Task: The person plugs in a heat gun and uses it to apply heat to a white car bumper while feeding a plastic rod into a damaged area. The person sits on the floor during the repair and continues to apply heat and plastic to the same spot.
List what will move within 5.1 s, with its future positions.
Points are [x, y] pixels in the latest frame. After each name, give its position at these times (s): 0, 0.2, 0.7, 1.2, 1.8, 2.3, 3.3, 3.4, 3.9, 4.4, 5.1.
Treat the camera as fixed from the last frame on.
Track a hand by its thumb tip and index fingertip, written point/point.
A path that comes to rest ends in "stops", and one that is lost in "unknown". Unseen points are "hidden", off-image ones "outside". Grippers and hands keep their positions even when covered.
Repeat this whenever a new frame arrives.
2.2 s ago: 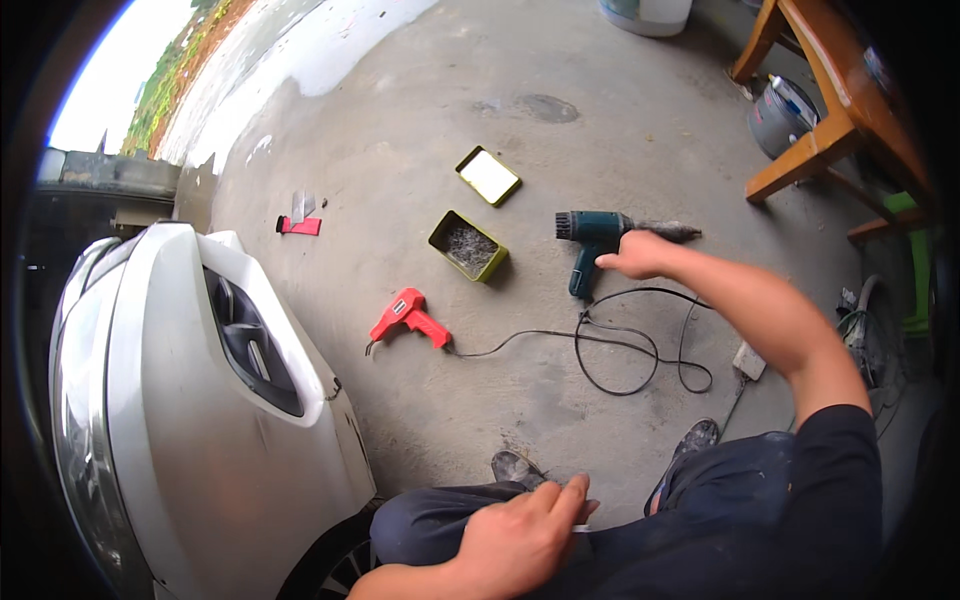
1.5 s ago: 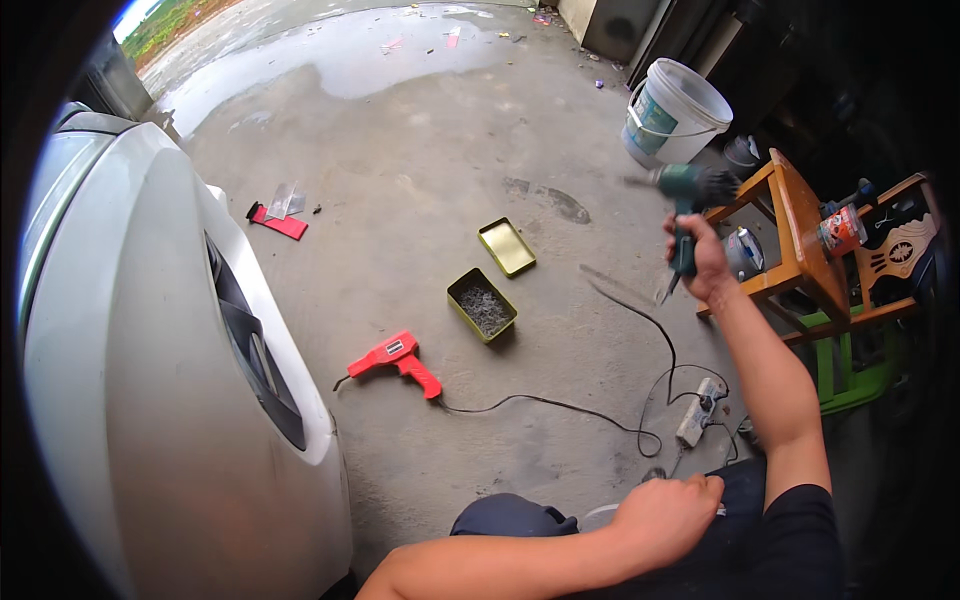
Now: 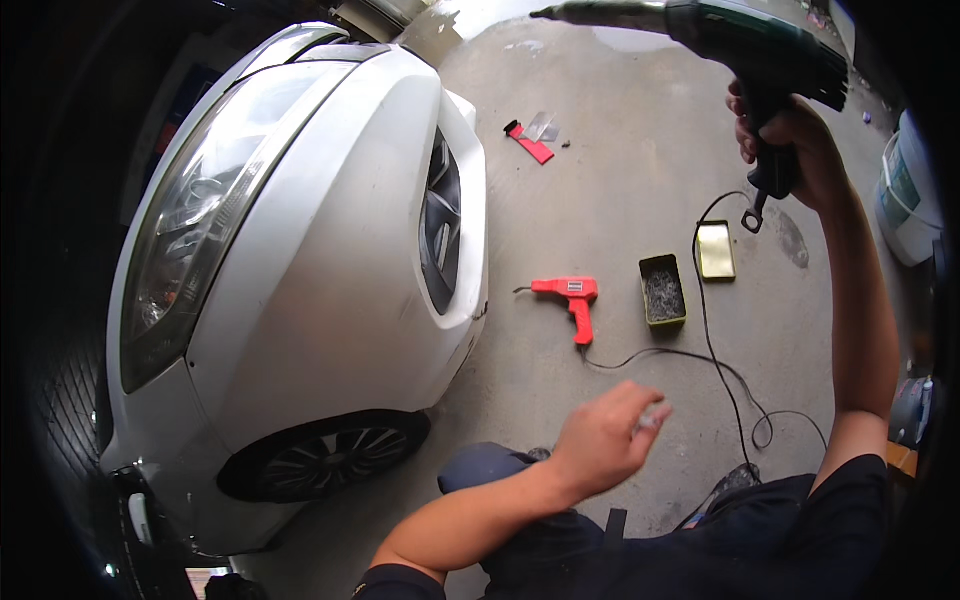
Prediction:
teal heat gun: [742, 45] [734, 88] [680, 167] [655, 193] [656, 282] [645, 290] [632, 299] [632, 297] [628, 293] [631, 291] [598, 431]
white plastic welding rod: [648, 418] [619, 385] [479, 333] [496, 284] [493, 286] [494, 306] [473, 292] [467, 298] [474, 303] [556, 198] [572, 233]
left hand: [660, 411]/[659, 392] [635, 394]/[632, 378] [481, 324]/[488, 330] [485, 266]/[484, 270] [486, 288]/[474, 288] [480, 308]/[477, 308] [491, 294]/[485, 301] [484, 295]/[479, 301] [487, 300]/[487, 301] [558, 221]/[536, 221] [565, 257]/[544, 258]
right hand: [775, 131]/[735, 98] [754, 170]/[721, 139] [718, 222]/[691, 202] [688, 233]/[676, 221] [665, 331]/[648, 315] [650, 332]/[644, 326] [639, 335]/[636, 334] [639, 332]/[636, 333] [630, 325]/[625, 335] [631, 325]/[627, 324] [577, 454]/[566, 448]

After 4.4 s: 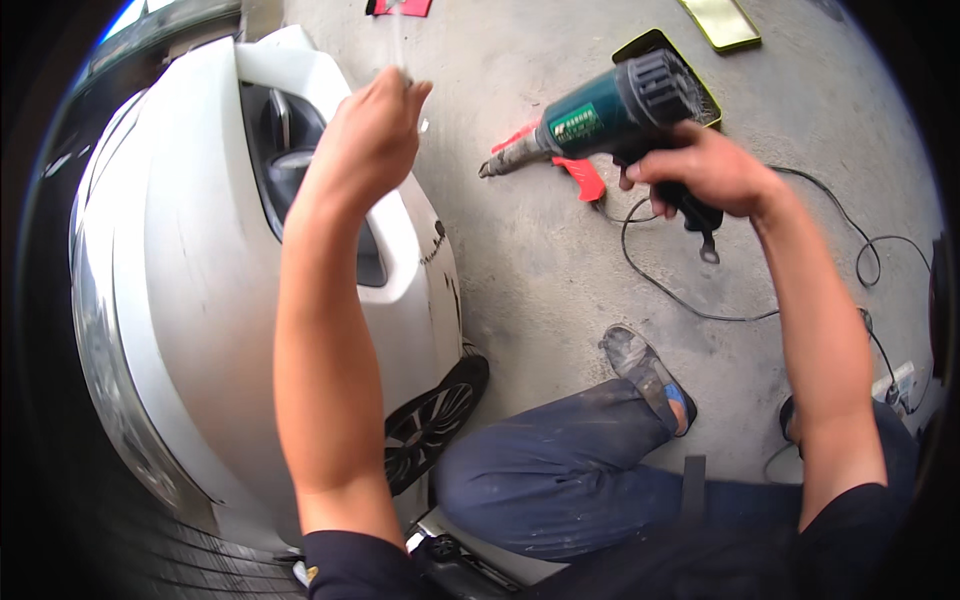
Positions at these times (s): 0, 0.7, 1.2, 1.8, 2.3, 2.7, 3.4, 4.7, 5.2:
teal heat gun: [607, 117] [657, 362] [587, 422] [547, 368] [539, 366] [540, 367] [526, 380] [478, 384] [472, 384]
white plastic welding rod: [402, 63] [454, 91] [505, 146] [488, 174] [493, 192] [494, 193] [498, 198] [487, 192] [487, 193]
left hand: [427, 88]/[401, 110] [465, 132]/[439, 153] [477, 183]/[474, 178] [480, 195]/[469, 199] [475, 211]/[466, 210] stops
right hand: [634, 175]/[629, 170] [626, 422]/[612, 407] [552, 459]/[551, 439] [527, 418]/[522, 397] [521, 417]/[513, 401] [519, 413]/[510, 406] [498, 422]/[495, 414] [460, 427]/[464, 420] [456, 426]/[463, 416]

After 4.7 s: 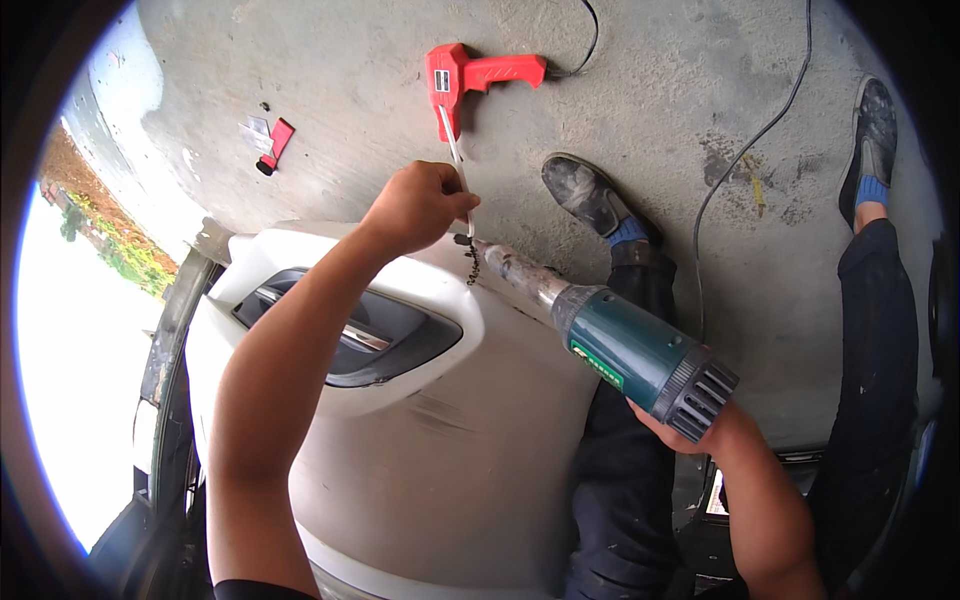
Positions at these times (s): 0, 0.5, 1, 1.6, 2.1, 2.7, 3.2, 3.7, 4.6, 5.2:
teal heat gun: [621, 340] [614, 346] [613, 344] [614, 345] [614, 343] [614, 347] [611, 349] [606, 358] [571, 385] [754, 425]
right hand: [637, 398]/[636, 387] [632, 400]/[631, 386] [631, 401]/[632, 385] [633, 402]/[632, 384] [637, 400]/[637, 389] [629, 414]/[622, 388] [627, 419]/[621, 389] [619, 414]/[619, 394] [583, 446]/[581, 407] [729, 485]/[724, 442]

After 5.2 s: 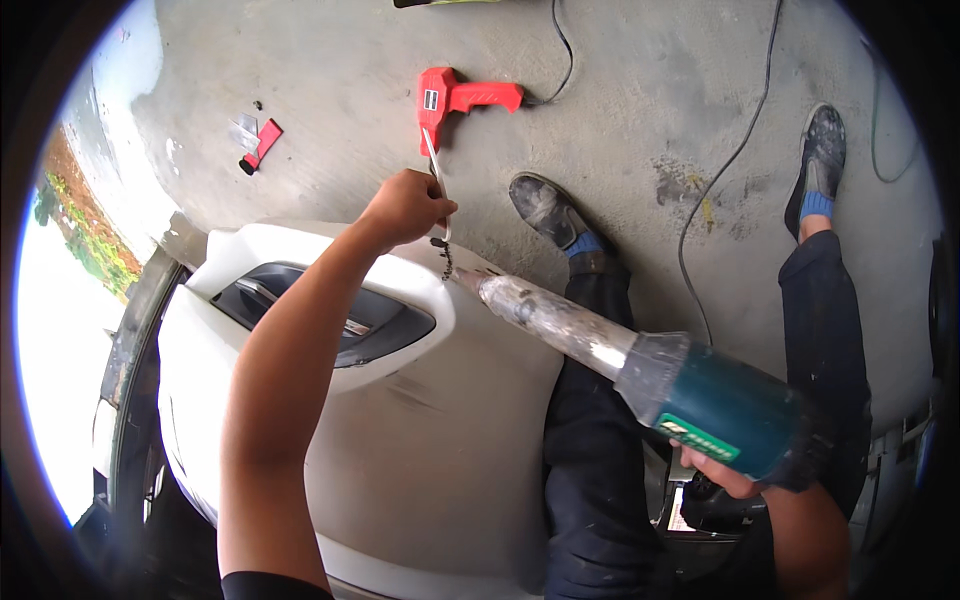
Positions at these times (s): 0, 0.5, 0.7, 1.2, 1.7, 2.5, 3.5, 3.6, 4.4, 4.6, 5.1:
teal heat gun: [705, 397] [681, 344] [638, 336] [605, 318] [595, 316] [586, 330] stops
right hand: [689, 453]/[679, 413] [679, 407]/[664, 388] [634, 405]/[625, 394] [602, 395]/[593, 376] [595, 389]/[585, 374] [584, 394]/[580, 383] [590, 388]/[581, 379] [590, 387]/[581, 378] [591, 387]/[581, 377] [593, 388]/[582, 381] [589, 389]/[583, 385]

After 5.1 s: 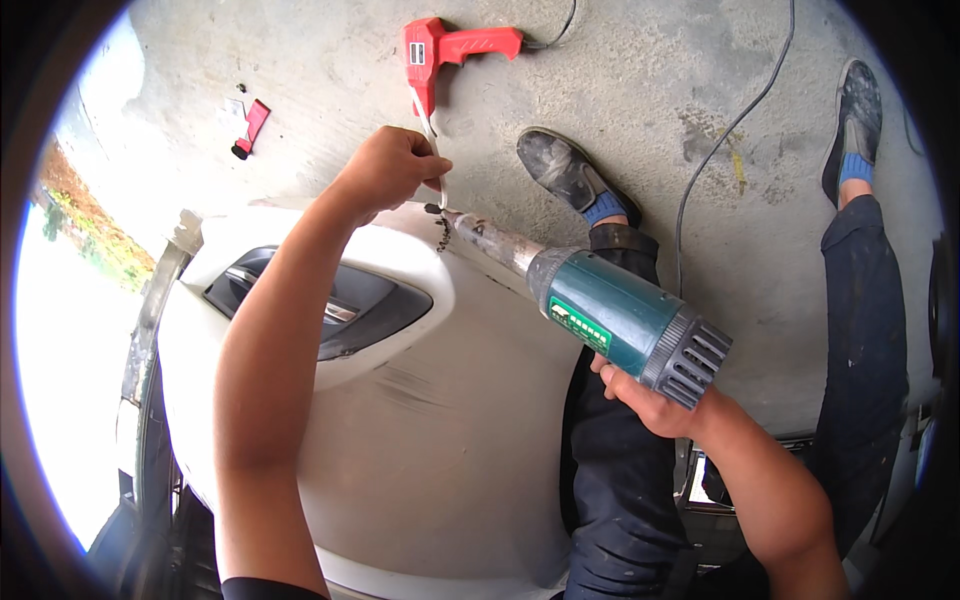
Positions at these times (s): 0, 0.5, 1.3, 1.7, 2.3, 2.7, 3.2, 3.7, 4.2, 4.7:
right hand: [611, 378]/[603, 373] [622, 384]/[610, 374] [608, 397]/[601, 378] [612, 386]/[600, 371] [598, 402]/[599, 393] [596, 403]/[597, 394] [595, 400]/[599, 390] [610, 386]/[609, 386] stops

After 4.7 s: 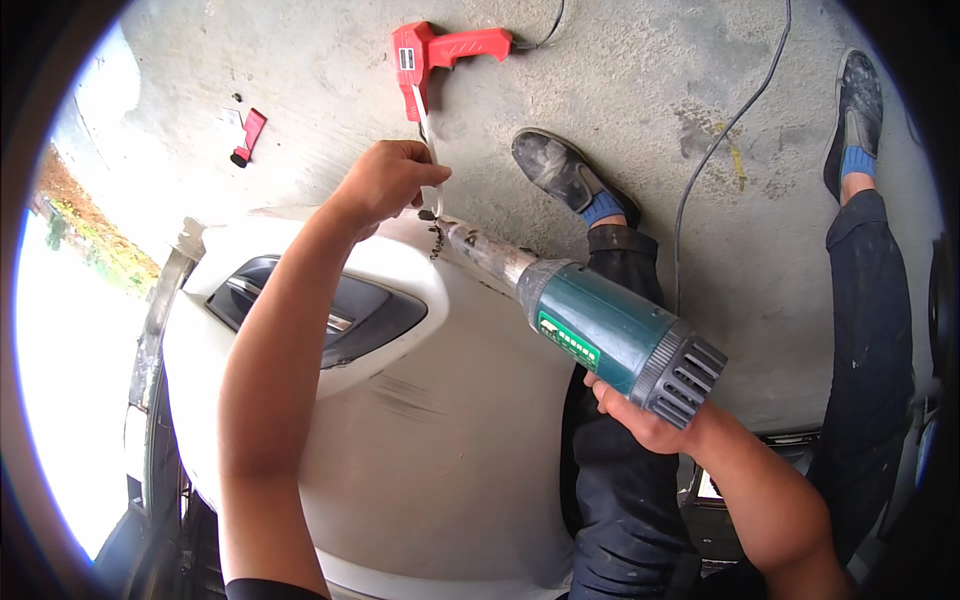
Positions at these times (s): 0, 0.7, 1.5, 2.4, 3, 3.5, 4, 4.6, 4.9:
left hand: [443, 172]/[434, 184] [439, 153]/[433, 181] [442, 147]/[438, 157] [445, 150]/[438, 162] [447, 154]/[437, 167] stops
right hand: [607, 393]/[603, 398] [595, 406]/[598, 396] [615, 389]/[616, 393] [615, 390]/[601, 377] [594, 408]/[593, 392] [593, 413]/[592, 394] [597, 409]/[594, 394] [598, 409]/[597, 394] [603, 404]/[598, 393]

